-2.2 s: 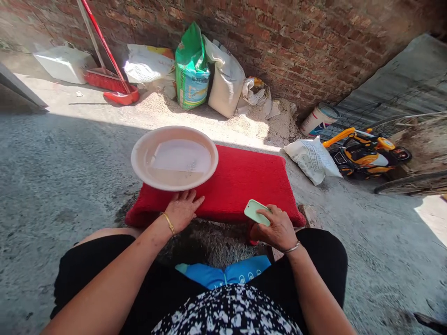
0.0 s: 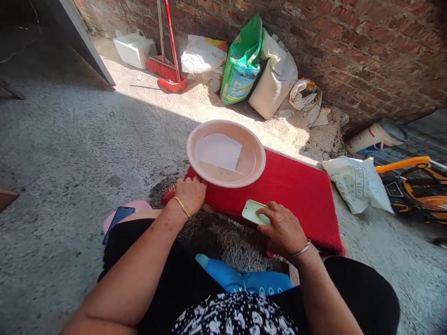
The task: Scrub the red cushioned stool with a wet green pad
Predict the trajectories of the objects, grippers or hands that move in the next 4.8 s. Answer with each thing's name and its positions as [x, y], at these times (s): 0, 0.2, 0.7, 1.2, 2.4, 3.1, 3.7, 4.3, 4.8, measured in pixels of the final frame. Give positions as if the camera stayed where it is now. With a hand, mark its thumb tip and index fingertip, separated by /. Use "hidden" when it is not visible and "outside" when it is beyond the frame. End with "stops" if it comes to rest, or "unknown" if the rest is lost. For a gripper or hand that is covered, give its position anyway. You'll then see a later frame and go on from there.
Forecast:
light green scrub pad: [256, 213] [261, 203] [257, 192] [328, 224] [260, 206] [274, 210] [347, 239] [322, 241] [267, 183]
left hand: [201, 190]/[203, 185] [201, 190]/[203, 185] [203, 191]/[205, 184] [210, 194]/[213, 186] [218, 196]/[219, 193] [216, 199]/[220, 194] [267, 217]/[267, 213] [315, 254]/[314, 237] [267, 192]/[262, 179]
right hand: [259, 224]/[256, 214] [261, 213]/[261, 205] [258, 202]/[258, 193] [326, 231]/[327, 224] [263, 218]/[263, 207] [278, 223]/[278, 212] [349, 249]/[343, 238] [329, 253]/[324, 245] [315, 230]/[315, 218]

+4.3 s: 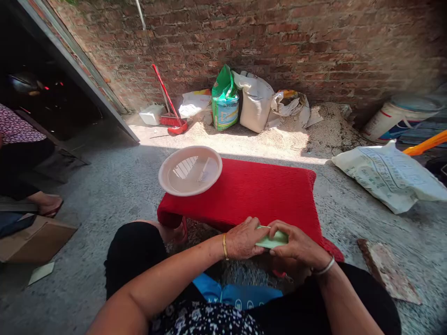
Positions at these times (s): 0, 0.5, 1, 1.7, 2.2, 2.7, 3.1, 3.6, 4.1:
light green scrub pad: [271, 237] [227, 190] [276, 198] [258, 208] [261, 201] [261, 168] [237, 162] [313, 181] [290, 178]
left hand: [266, 251]/[269, 235] [226, 198]/[223, 187] [277, 207]/[272, 195] [260, 220]/[258, 205] [262, 209]/[260, 196] [267, 174]/[261, 170] [245, 167]/[239, 163] [315, 187]/[309, 178] [297, 186]/[290, 178]
right hand: [270, 247]/[272, 240] [287, 231]/[288, 219] [288, 236]/[287, 223] [286, 241]/[286, 223] [286, 240]/[286, 222] [285, 238]/[285, 221] [284, 241]/[285, 222] [285, 236]/[286, 222] [289, 233]/[286, 221]

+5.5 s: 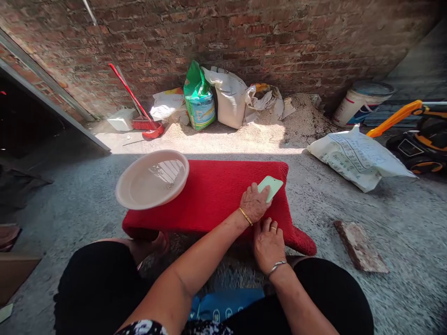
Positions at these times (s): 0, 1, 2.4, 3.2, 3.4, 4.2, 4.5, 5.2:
light green scrub pad: [269, 189] [225, 186] [249, 194] [226, 172] [205, 167] [228, 187] [202, 185] [199, 188]
left hand: [268, 200]/[266, 187] [229, 195]/[224, 185] [247, 203]/[245, 189] [229, 180]/[226, 171] [213, 170]/[206, 165] [228, 197]/[227, 185] [209, 194]/[207, 182] [207, 195]/[203, 184]
right hand: [261, 234]/[260, 220] [257, 239]/[259, 220] [256, 240]/[259, 220] [260, 209]/[268, 198] stops

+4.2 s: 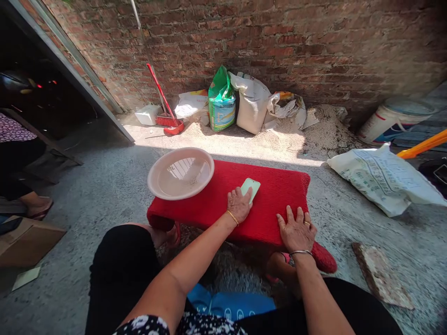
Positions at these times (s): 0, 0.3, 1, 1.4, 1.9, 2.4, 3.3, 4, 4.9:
light green scrub pad: [249, 190] [225, 185] [222, 187] [242, 193] [256, 201] [243, 202] [215, 196] [236, 212] [216, 202]
left hand: [248, 200]/[249, 187] [230, 194]/[229, 182] [228, 194]/[225, 184] [243, 205]/[243, 191] [252, 212]/[253, 197] [242, 212]/[241, 198] [221, 206]/[216, 194] [236, 225]/[235, 208] [220, 213]/[217, 200]

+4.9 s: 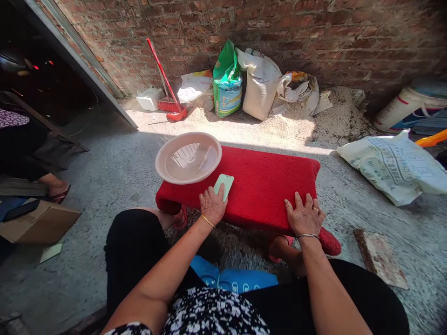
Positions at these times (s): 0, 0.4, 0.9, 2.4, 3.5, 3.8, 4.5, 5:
light green scrub pad: [223, 187] [264, 202] [275, 200] [258, 155] [261, 160] [236, 159] [231, 151] [267, 160]
left hand: [228, 198]/[224, 185] [258, 214]/[261, 197] [268, 209]/[271, 194] [265, 161]/[259, 153] [263, 168]/[261, 159] [242, 166]/[237, 158] [236, 156]/[230, 149] [267, 169]/[265, 160]

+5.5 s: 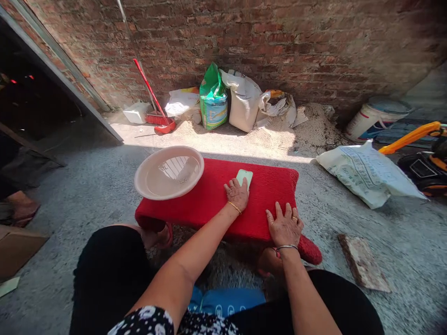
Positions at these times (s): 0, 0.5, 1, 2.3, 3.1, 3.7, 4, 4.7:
light green scrub pad: [244, 180] [244, 174] [259, 172] [205, 189] [215, 197] [230, 199] [250, 203] [239, 190]
left hand: [247, 190]/[244, 180] [249, 183]/[245, 174] [264, 181]/[260, 172] [206, 199]/[204, 188] [216, 209]/[215, 197] [230, 212]/[230, 198] [248, 216]/[249, 200] [241, 204]/[240, 190]
right hand: [270, 212]/[278, 203] [269, 212]/[278, 203] [269, 211]/[277, 203] [268, 213]/[277, 205] [268, 213]/[277, 205] [269, 212]/[277, 204] [268, 212]/[277, 204] [295, 210]/[290, 205]

